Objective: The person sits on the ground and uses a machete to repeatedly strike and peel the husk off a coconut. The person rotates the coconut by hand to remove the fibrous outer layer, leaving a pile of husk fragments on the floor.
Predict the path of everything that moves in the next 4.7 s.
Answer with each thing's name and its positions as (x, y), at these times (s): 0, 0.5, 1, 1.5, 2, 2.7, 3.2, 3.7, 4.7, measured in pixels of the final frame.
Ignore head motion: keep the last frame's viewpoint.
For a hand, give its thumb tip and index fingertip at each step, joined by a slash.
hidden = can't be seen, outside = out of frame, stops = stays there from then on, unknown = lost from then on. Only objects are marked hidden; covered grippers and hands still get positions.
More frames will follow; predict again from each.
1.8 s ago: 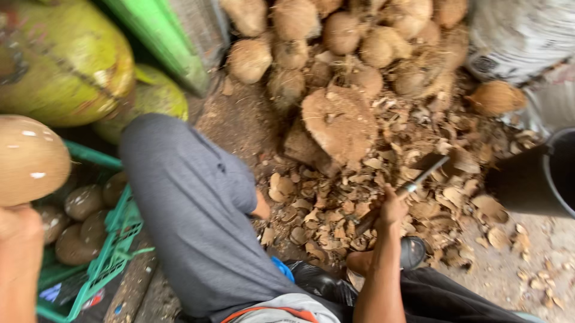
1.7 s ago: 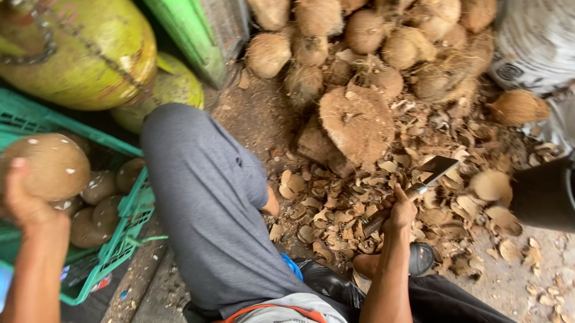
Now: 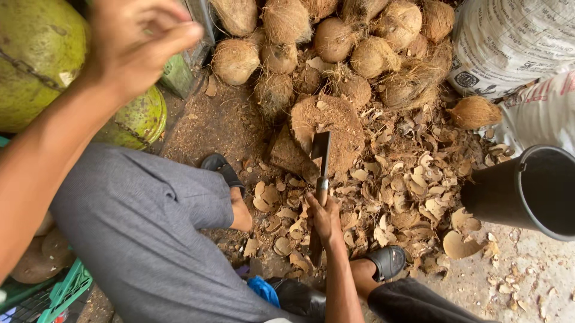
machete with wooden handle: (322, 184) (308, 187) (303, 194) (305, 163) (345, 156) (331, 168) (330, 191) (329, 189) (397, 188)
pale hairy coconut: (287, 20) (272, 7) outside (278, 64) (277, 117) (242, 106) (246, 104) stops
round brown coconut: (333, 39) (333, 39) (333, 39) (333, 39) (333, 39) (333, 39) (333, 39) (354, 26) (347, 116)
left hand: (189, 36)/(184, 32) (274, 32)/outside (276, 7)/outside (291, 58)/(271, 38) (289, 113)/(265, 97) (247, 75)/(217, 68) (298, 7)/(293, 2) (357, 51)/(343, 10) (348, 131)/(332, 90)
right hand: (308, 196)/(310, 206) (292, 190)/(292, 201) (290, 195)/(290, 201) (293, 170)/(293, 179) (329, 161)/(332, 167) (320, 173)/(319, 184) (320, 189)/(318, 194) (318, 190)/(316, 192) (382, 192)/(378, 199)

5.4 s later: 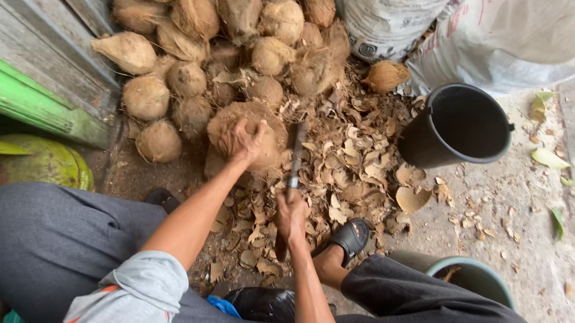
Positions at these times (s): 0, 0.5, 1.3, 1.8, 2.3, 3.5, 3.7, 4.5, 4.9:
machete with wooden handle: (293, 182) (287, 185) (267, 191) (306, 170) (296, 179) (285, 178) stops
round brown coconut: (251, 144) (257, 143) (229, 154) (217, 146) (224, 146) (203, 152) (199, 147) (224, 127) (228, 128)
tuft of husk fibers: hidden hidden hidden hidden hidden hidden (255, 174) (233, 197) (414, 154)
left hand: (266, 123)/(251, 125) (269, 123)/(247, 115) (231, 132)/(219, 132) (234, 127)/(224, 130) (242, 131)/(231, 133) (224, 141)/(225, 135) (217, 136)/(215, 131) (242, 131)/(223, 102) (238, 126)/(217, 95)
right hand: (280, 187)/(281, 196) (272, 187)/(272, 195) (261, 202)/(263, 208) (276, 181)/(278, 196) (271, 180)/(276, 193) (263, 175)/(262, 142) (261, 174)/(263, 160) (269, 209)/(273, 211) (431, 195)/(434, 185)

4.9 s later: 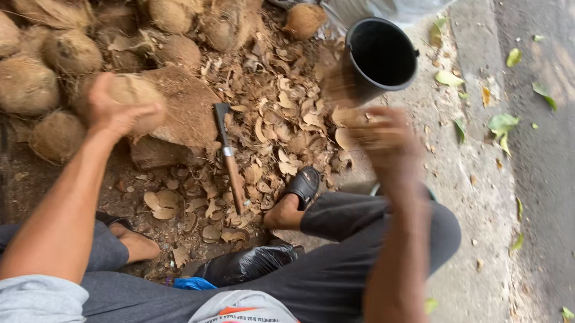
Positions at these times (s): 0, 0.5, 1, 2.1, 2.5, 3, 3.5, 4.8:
machete with wooden handle: (228, 153) (228, 153) (232, 153) (230, 133) (219, 133) (219, 159) (204, 149) (218, 156)
round brown coconut: (124, 105) (159, 128) (146, 128) (159, 132) (159, 132) (156, 132) (160, 130) (173, 134)
left hand: (157, 107)/(118, 75) (161, 103)/(140, 93) (114, 103)/(131, 125) (140, 105)/(147, 117) (138, 104)/(145, 118) (133, 100)/(144, 123) (141, 98)/(148, 106) (151, 100)/(156, 113)
right hand: (364, 136)/(366, 125) (450, 199)/(472, 192) (233, 176)/(237, 174) (210, 154)/(215, 158) (207, 154)/(217, 164) (219, 178)/(225, 176) (200, 165)/(210, 177) (207, 164)/(214, 177)

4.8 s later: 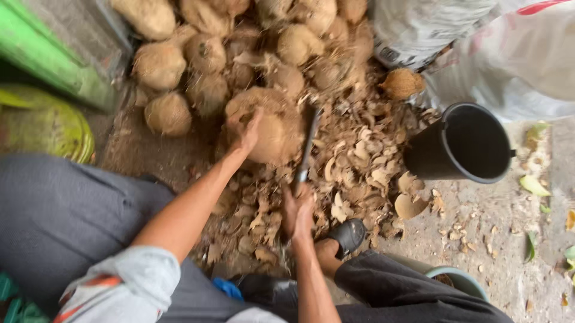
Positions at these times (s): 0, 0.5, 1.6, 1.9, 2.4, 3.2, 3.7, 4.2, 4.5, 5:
machete with wooden handle: (302, 174) (324, 169) (289, 169) (292, 171) (304, 166) (301, 165) (291, 167) (296, 157) (288, 155) (288, 169)
round brown coconut: (263, 136) (263, 131) (256, 135) (248, 133) (248, 129) (252, 127) (251, 128) (253, 121) (253, 119) (249, 134)
left hand: (261, 103)/(255, 113) (262, 107)/(255, 115) (269, 115)/(252, 105) (250, 102)/(244, 112) (250, 102)/(244, 109) (253, 101)/(249, 112) (252, 100)/(243, 108) (255, 98)/(243, 106) (251, 111)/(242, 111) (253, 105)/(247, 113)
right hand: (287, 176)/(287, 190) (293, 173)/(292, 186) (278, 176)/(281, 185) (283, 180)/(285, 189) (285, 177)/(285, 189) (280, 174)/(282, 187) (277, 171)/(277, 181) (285, 170)/(282, 174) (272, 176)/(273, 188) (277, 176)/(277, 189)

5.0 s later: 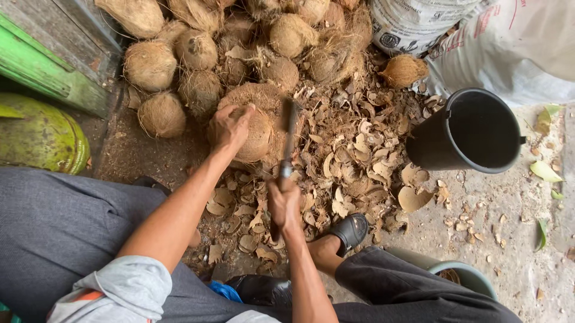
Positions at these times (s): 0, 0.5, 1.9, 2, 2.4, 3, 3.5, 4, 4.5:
machete with wooden handle: (286, 170) (284, 180) (296, 176) (283, 169) (280, 169) (275, 173) (284, 172) (277, 182) (284, 179)
left hand: (248, 106)/(243, 114) (246, 103)/(244, 113) (249, 103)/(246, 107) (247, 105)/(245, 112) (249, 107)/(240, 109) (256, 117)/(246, 116) (270, 130)/(246, 105) (245, 119)/(229, 104) (251, 114)/(234, 112)
right hand: (274, 178)/(275, 192) (269, 183)/(274, 195) (273, 177)/(276, 191) (269, 181)/(271, 193) (269, 181)/(268, 193) (263, 188)/(264, 195) (267, 185)/(272, 194) (265, 200)/(272, 204) (275, 188)/(275, 199)

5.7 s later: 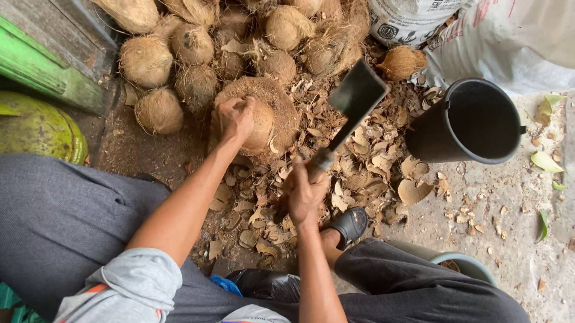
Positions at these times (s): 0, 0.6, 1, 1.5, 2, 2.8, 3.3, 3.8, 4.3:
machete with wooden handle: (323, 160) (286, 164) (288, 163) (284, 173) (276, 176) (276, 170) (283, 160) (274, 174) (274, 172)
round brown coconut: (248, 126) (243, 129) (239, 134) (240, 140) (239, 144) (243, 142) (250, 134) (241, 145) (232, 140)
left hand: (247, 101)/(246, 114) (245, 98)/(245, 108) (235, 112)/(232, 115) (228, 113)/(227, 118) (237, 113)/(237, 124) (247, 116)/(237, 116) (257, 124)/(243, 121) (239, 114)/(230, 117) (228, 109)/(224, 118)
right hand: (292, 164)/(293, 184) (268, 173)/(273, 183) (270, 173)/(274, 186) (264, 185)/(268, 198) (262, 187)/(267, 196) (268, 180)/(269, 192) (270, 183)/(273, 194) (260, 185)/(262, 192) (261, 181)/(263, 192)

